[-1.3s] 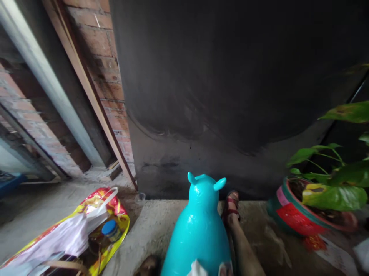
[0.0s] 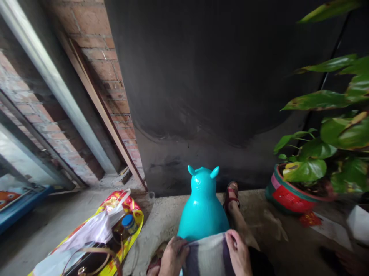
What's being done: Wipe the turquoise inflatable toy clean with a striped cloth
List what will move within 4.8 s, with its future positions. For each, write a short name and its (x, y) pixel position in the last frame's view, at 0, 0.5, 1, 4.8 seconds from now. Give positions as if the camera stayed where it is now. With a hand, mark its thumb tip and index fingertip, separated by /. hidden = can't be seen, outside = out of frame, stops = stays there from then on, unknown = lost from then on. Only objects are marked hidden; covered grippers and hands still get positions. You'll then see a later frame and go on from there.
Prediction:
purple and white striped cloth: (206, 255) (202, 209) (201, 240) (188, 237)
left hand: (189, 246)/(190, 247) (178, 215)/(182, 210) (183, 246)/(183, 231) unknown
right hand: (228, 234)/(225, 234) (228, 210)/(225, 209) (214, 240)/(214, 226) (190, 237)/(188, 221)

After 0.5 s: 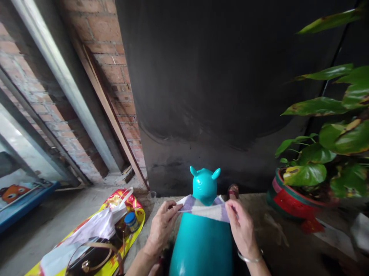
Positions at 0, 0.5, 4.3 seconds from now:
purple and white striped cloth: (204, 209) (202, 240) (189, 236)
left hand: (180, 213)/(184, 208) (183, 244)/(184, 230) unknown
right hand: (229, 210)/(225, 209) (214, 240)/(215, 227) (191, 236)/(190, 220)

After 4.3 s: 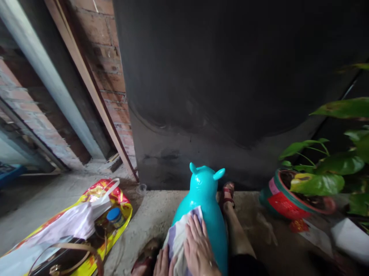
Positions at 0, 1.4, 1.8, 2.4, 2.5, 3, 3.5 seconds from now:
purple and white striped cloth: (182, 242) hidden hidden (255, 270) outside outside outside

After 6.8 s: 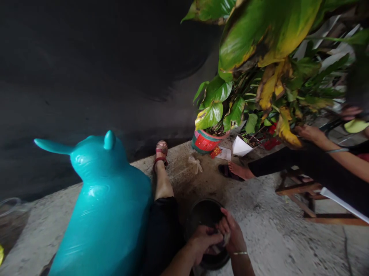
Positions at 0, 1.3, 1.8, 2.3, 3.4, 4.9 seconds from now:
purple and white striped cloth: (219, 238) (216, 239) (217, 236) (220, 229) (84, 250) outside
right hand: (228, 212)/(220, 211) (217, 214)/(215, 216) (225, 219)/(217, 221) (227, 231)/(225, 229) (123, 245)/(129, 233) outside

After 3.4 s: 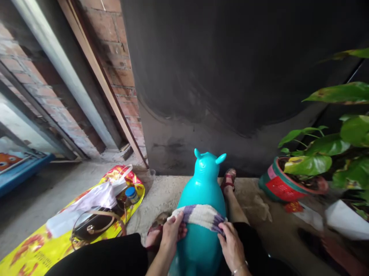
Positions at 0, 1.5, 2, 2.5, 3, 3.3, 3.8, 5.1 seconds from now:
purple and white striped cloth: (198, 217) (210, 249) (210, 196) (199, 221) (199, 205) (199, 204) (198, 228) (201, 210)
right hand: (221, 232)/(218, 227) (234, 223)/(227, 216) (242, 193)/(236, 190) (218, 219)/(222, 205) (202, 202)/(208, 191) (202, 201)/(208, 191) (199, 239)/(210, 229) (211, 208)/(216, 201)

